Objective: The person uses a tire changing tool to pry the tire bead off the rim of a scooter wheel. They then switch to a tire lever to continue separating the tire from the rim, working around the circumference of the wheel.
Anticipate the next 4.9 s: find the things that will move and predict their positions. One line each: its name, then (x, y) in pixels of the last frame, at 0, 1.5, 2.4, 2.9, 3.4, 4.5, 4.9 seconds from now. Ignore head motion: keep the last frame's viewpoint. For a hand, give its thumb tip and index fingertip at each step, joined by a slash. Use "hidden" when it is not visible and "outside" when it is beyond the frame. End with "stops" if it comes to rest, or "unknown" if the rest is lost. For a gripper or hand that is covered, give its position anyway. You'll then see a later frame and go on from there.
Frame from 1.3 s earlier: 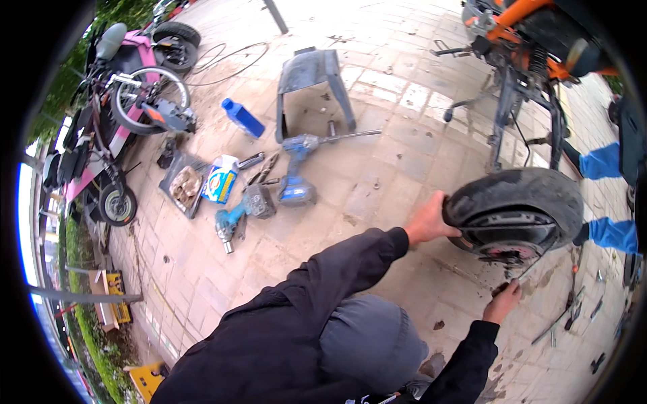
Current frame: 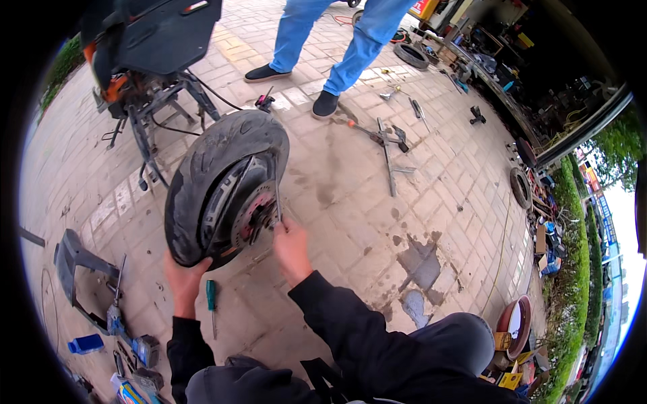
long steel tire lever: (278, 202) (310, 190) (256, 127) (252, 119) (272, 171) (235, 216) (237, 210)
left hand: (206, 259)/(182, 240) (195, 250)/(168, 226) (206, 250)/(173, 225) (206, 247)/(174, 222) (208, 248)/(174, 222) (205, 251)/(169, 227) (202, 255)/(161, 227)
right hand: (278, 221)/(273, 220) (339, 196)/(343, 195) (288, 104)/(292, 105) (280, 87)/(283, 90) (301, 192)/(302, 185) (218, 253)/(219, 260) (214, 255)/(219, 269)

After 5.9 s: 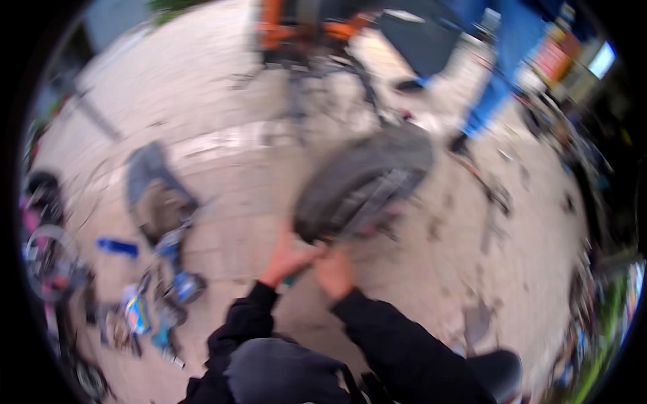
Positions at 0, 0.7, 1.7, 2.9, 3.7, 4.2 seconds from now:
scooter wheel with black tire: (362, 185) (379, 186) (367, 186) (377, 191) stops
long steel tire lever: (362, 210) (376, 216) (369, 222) (463, 183) (459, 202) (437, 230)
left hand: (324, 248)/(304, 215) (322, 259)/(297, 211) (310, 240)/(296, 212) (334, 252)/(311, 222) stops
right hand: (322, 249)/(332, 248) (324, 251)/(327, 240) (342, 248)/(321, 271) (530, 198)/(526, 191) (522, 249)/(510, 229) (462, 287)/(465, 279)

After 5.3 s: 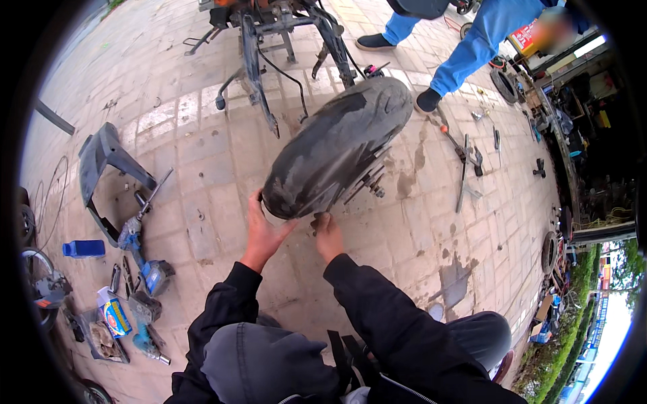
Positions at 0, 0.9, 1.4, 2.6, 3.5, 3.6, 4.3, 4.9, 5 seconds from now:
scooter wheel with black tire: (338, 148) (337, 146) (339, 144) (339, 144) (342, 143) (342, 144) (362, 149) (376, 170) (379, 178)
long steel tire lever: hidden (344, 187) (336, 199) stops
steel tire lever: hidden hidden hidden (349, 240) (418, 178) (417, 178) (406, 175) (390, 234) (390, 239)
left hand: (297, 220)/(265, 188) (292, 223)/(296, 225) (281, 231)/(296, 230) (299, 286)/(294, 262) (305, 229)/(286, 201) (305, 229)/(286, 201) (259, 182)/(278, 177) (308, 145)/(313, 151) (313, 148)/(318, 152)
right hand: (325, 213)/(317, 217) (319, 209)/(317, 211) (325, 224)/(329, 210) (330, 259)/(332, 263) (400, 186)/(400, 190) (399, 186)/(399, 190) (398, 181)/(389, 185) (405, 197)/(399, 203) (404, 204)/(399, 207)

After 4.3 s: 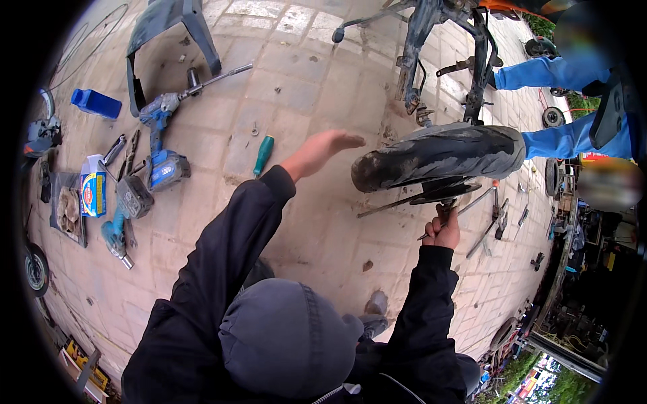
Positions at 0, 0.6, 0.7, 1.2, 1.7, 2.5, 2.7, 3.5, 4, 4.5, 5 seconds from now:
scooter wheel with black tire: (439, 162) (440, 186) (439, 195) (436, 194) (425, 187) (422, 180) (434, 175) (429, 144) (431, 148) (428, 157) (431, 159)
steel tire lever: (465, 208) (422, 248) (420, 253) (413, 253) (411, 251) (461, 227) (466, 224) (505, 213) (527, 174) (523, 166) (531, 181)
left hand: (342, 134)/(361, 141) (411, 132)/(405, 138) (416, 138)/(410, 141) (434, 152)/(425, 154) (422, 146)/(416, 156) (439, 149)/(429, 172) (443, 148)/(434, 173) (352, 181)/(348, 150) (361, 184)/(352, 152) (355, 190)/(346, 160) (355, 193)/(349, 162)
right hand: (456, 209)/(445, 207) (452, 225)/(444, 227) (447, 230)/(442, 229) (444, 232)/(438, 233) (440, 230)/(431, 227) (452, 223)/(442, 225) (459, 218)/(450, 221) (494, 252)/(492, 249) (555, 208)/(558, 214) (553, 181)/(555, 190) (558, 205)/(556, 216)

